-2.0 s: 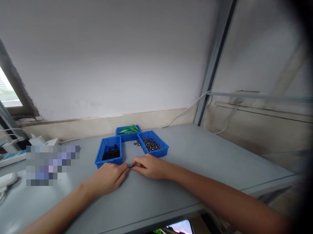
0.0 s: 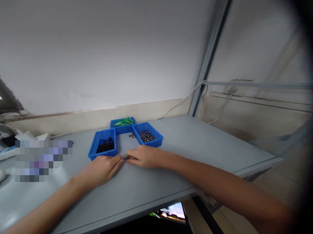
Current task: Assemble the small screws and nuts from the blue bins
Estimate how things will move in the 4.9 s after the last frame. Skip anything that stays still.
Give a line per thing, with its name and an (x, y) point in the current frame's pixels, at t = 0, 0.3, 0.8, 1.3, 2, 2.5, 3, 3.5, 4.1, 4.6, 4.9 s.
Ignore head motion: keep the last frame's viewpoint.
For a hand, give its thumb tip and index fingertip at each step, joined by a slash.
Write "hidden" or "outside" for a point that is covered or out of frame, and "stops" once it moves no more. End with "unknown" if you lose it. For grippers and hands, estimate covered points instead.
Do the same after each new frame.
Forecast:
left hand: (122, 162)/(119, 168) (124, 163)/(120, 169) (123, 164)/(124, 163) (123, 166)/(124, 166) (122, 165)/(123, 167) (124, 166)/(122, 169) (121, 166)/(121, 168) (122, 166)/(122, 168) stops
right hand: (128, 163)/(130, 162) (128, 161)/(130, 162) (128, 161)/(130, 162) (128, 163)/(130, 164) (128, 169)/(131, 166) (130, 162)/(131, 163) stops

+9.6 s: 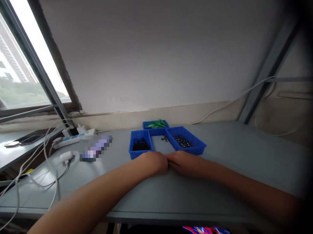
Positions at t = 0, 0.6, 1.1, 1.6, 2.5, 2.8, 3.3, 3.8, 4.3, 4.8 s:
left hand: (168, 170)/(164, 167) (166, 164)/(163, 166) (165, 165)/(162, 170) (165, 160)/(165, 163) (164, 163)/(161, 168) (168, 164)/(168, 167) (165, 163)/(164, 167) (166, 161)/(165, 166) (164, 160)/(164, 163) (163, 159)/(160, 163)
right hand: (168, 164)/(162, 166) (167, 164)/(167, 167) (168, 163)/(172, 167) (168, 163)/(167, 165) (170, 163)/(172, 165) (170, 167)/(172, 169) (170, 164)/(171, 164) (170, 161)/(170, 162) (169, 163)/(173, 166) (171, 160)/(175, 164)

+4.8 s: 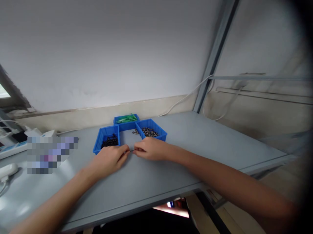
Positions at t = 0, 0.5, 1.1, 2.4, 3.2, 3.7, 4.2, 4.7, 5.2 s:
left hand: (128, 153)/(126, 157) (131, 155)/(131, 160) (128, 152)/(128, 154) (105, 138)/(103, 142) (126, 161)/(121, 168) (129, 158)/(127, 161) stops
right hand: (136, 152)/(140, 155) (134, 157)/(140, 156) (136, 152)/(136, 153) (139, 137)/(137, 138) (131, 142)/(130, 144) (132, 156)/(131, 157) stops

